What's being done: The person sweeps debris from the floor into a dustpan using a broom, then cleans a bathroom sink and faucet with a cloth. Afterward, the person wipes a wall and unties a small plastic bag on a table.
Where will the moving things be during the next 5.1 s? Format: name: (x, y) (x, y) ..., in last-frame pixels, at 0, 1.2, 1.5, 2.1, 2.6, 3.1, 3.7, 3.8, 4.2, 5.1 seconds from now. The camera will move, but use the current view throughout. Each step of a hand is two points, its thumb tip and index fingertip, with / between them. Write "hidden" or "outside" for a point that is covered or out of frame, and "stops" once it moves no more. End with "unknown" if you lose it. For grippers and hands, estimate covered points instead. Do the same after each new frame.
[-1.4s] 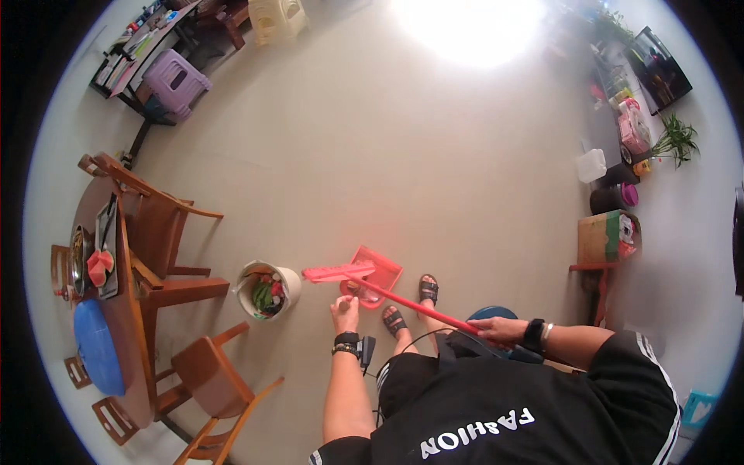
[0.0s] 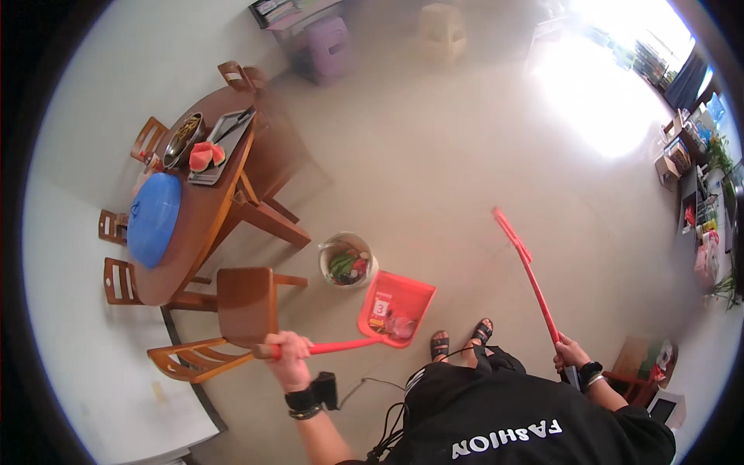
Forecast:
red broom: (527, 265) (505, 298) (503, 300) (502, 300) (507, 290) (504, 252) (512, 179) (509, 168) (495, 133) (544, 127)
red long-handled dustpan: (394, 312) (320, 259) (321, 264) (320, 251) (329, 248) (396, 252) (443, 126) (436, 121) (412, 131) (460, 118)
left hand: (288, 336)/(286, 345) (420, 323)/(408, 326) (426, 327)/(415, 330) (431, 331)/(426, 329) (358, 280)/(350, 292) (238, 247)/(249, 270) (326, 99)/(331, 112) (328, 96)/(336, 115) (354, 96)/(354, 99) (415, 95)/(410, 97)
right hand: (557, 344)/(555, 331) (533, 380)/(533, 367) (530, 382)/(530, 369) (526, 383)/(525, 370) (529, 382)/(528, 370) (531, 356)/(534, 343) (554, 263)/(553, 253) (553, 249)/(552, 242) (541, 201)/(540, 198) (561, 174)/(561, 174)

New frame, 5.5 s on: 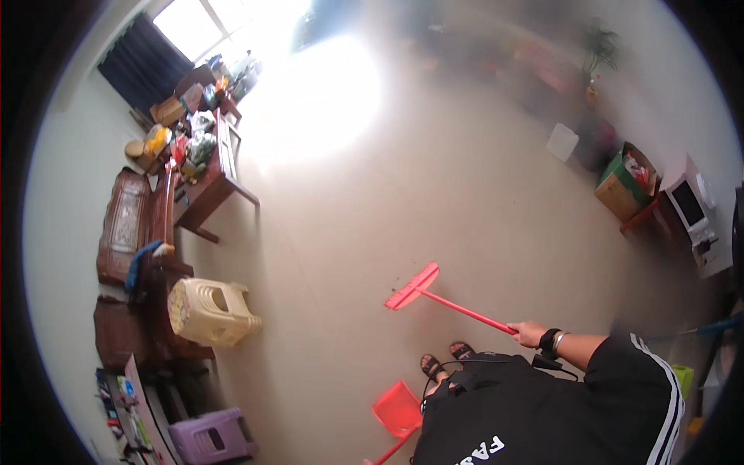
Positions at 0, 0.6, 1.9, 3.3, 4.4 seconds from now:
red broom: (432, 296) (446, 289) (481, 198) (558, 185) (598, 227)
red long-handled dustpan: (398, 410) (379, 391) (372, 276) (425, 229) (505, 202)
left hand: (364, 455)/(361, 460) (347, 408)/(342, 413) (326, 280)/(320, 285) (353, 219)/(349, 227) (466, 182)/(464, 181)
right hand: (514, 337)/(507, 327) (514, 356)/(510, 341) (508, 267)/(509, 259) (561, 223)/(559, 228) (588, 274)/(589, 275)

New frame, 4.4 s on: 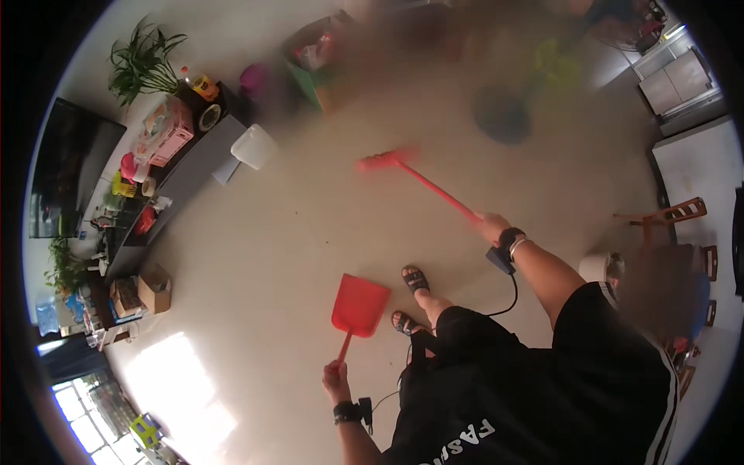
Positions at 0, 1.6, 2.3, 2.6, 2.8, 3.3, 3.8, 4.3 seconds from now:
red broom: (413, 173) (385, 312) (493, 267) (544, 280) (559, 296) (572, 314) (586, 328) (589, 321)
red long-handled dustpan: (359, 307) (365, 309) (395, 302) (462, 283) (526, 271) (637, 263) (656, 264) (658, 267)
left hand: (342, 363)/(338, 363) (343, 335)/(342, 333) (351, 334)/(348, 333) (411, 308)/(405, 306) (483, 274)/(475, 276) (627, 237)/(625, 235) (622, 266)/(625, 266) (616, 262)/(618, 264)
right hand: (478, 224)/(473, 213) (486, 349)/(474, 339) (520, 352)/(517, 338) (539, 359)/(536, 348) (544, 368)/(541, 359) (533, 374)/(530, 368) (552, 369)/(545, 367) (556, 367)/(549, 364)

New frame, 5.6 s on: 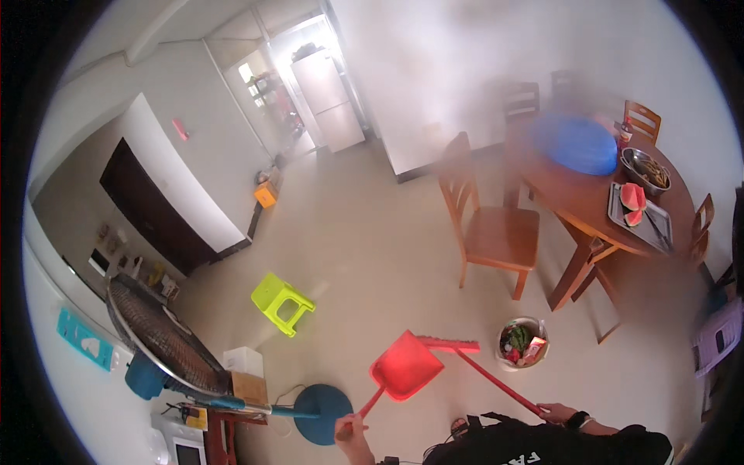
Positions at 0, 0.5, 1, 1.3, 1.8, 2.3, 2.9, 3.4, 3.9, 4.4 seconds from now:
red broom: (470, 362) (428, 290) (380, 236) (360, 219) (331, 193) (313, 180) (309, 164) (308, 152) (310, 141) (314, 128)
red long-handled dustpan: (405, 367) (355, 282) (319, 252) (302, 231) (290, 196) (272, 189) (273, 163) (273, 154) (283, 132) (302, 118)
left hand: (359, 417)/(359, 418) (308, 323)/(310, 327) (285, 280)/(285, 282) (277, 245)/(276, 247) (257, 209)/(256, 211) (254, 194)/(254, 196) (252, 170)/(251, 170) (260, 156)/(259, 156) (274, 134)/(273, 133) (294, 118)/(293, 117)
right hand: (539, 417)/(536, 404) (490, 336)/(492, 339) (429, 259)/(434, 265) (397, 233)/(401, 239) (353, 198)/(357, 203) (327, 178)/(331, 182) (316, 163)/(318, 167) (313, 149)/(314, 151) (312, 139)/(314, 140) (314, 126)/(316, 127)

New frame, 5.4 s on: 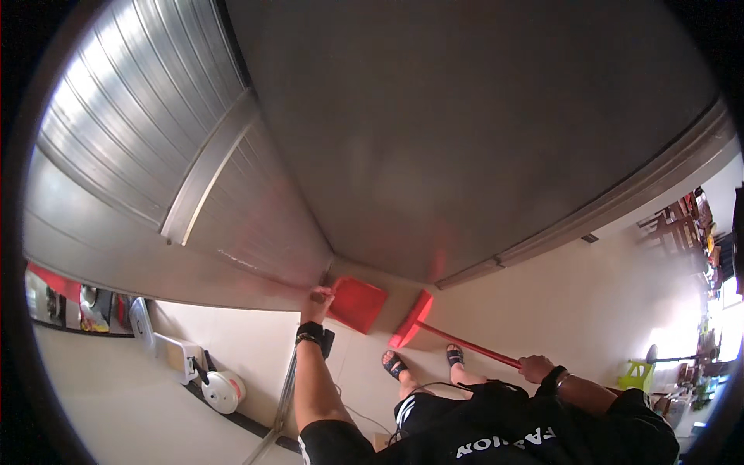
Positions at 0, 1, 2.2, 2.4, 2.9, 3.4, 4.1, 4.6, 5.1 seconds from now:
red broom: (430, 329) (430, 325) (330, 276) (330, 276) hidden hidden hidden hidden hidden
red long-handled dustpan: (356, 305) (360, 288) stops
left hand: (333, 296)/(329, 292) (466, 338)/(463, 319) (330, 251)/(319, 234) (394, 240)/(389, 216) (493, 265)/(498, 249) (533, 287)/(536, 290) (601, 282)/(595, 283) (656, 337)/(652, 335) (654, 400)/(651, 400)
right hand: (519, 373)/(524, 367) (453, 349)/(455, 341) (479, 360)/(475, 350) (486, 342)/(486, 339) (485, 330)/(485, 330) (590, 293)/(591, 289) (640, 332)/(642, 329) (632, 453)/(632, 452) outside

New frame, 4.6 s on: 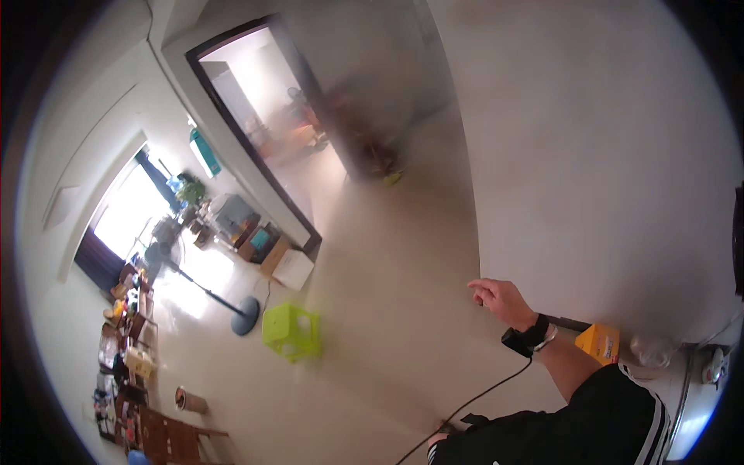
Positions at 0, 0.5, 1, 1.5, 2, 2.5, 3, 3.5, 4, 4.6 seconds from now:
dark brown cloth: hidden hidden hidden hidden (498, 69) (498, 69) (498, 69) (499, 70) (508, 78) (513, 83)
left hand: outside (363, 339)/(368, 342) (366, 238)/(369, 241) (379, 174)/(380, 178) (405, 137)/(408, 140) (424, 111)/(424, 116) (433, 97)/(433, 101) (445, 85)/(445, 88) (448, 84)/(449, 87) (451, 79)/(451, 87)
right hand: (483, 292)/(474, 288) (440, 242)/(439, 239) (417, 183)/(417, 183) (437, 142)/(439, 142) (471, 125)/(473, 126) (477, 95)/(478, 94) (490, 79)/(494, 76) (499, 75)/(503, 69) (512, 81)/(515, 79) (517, 86)/(521, 83)

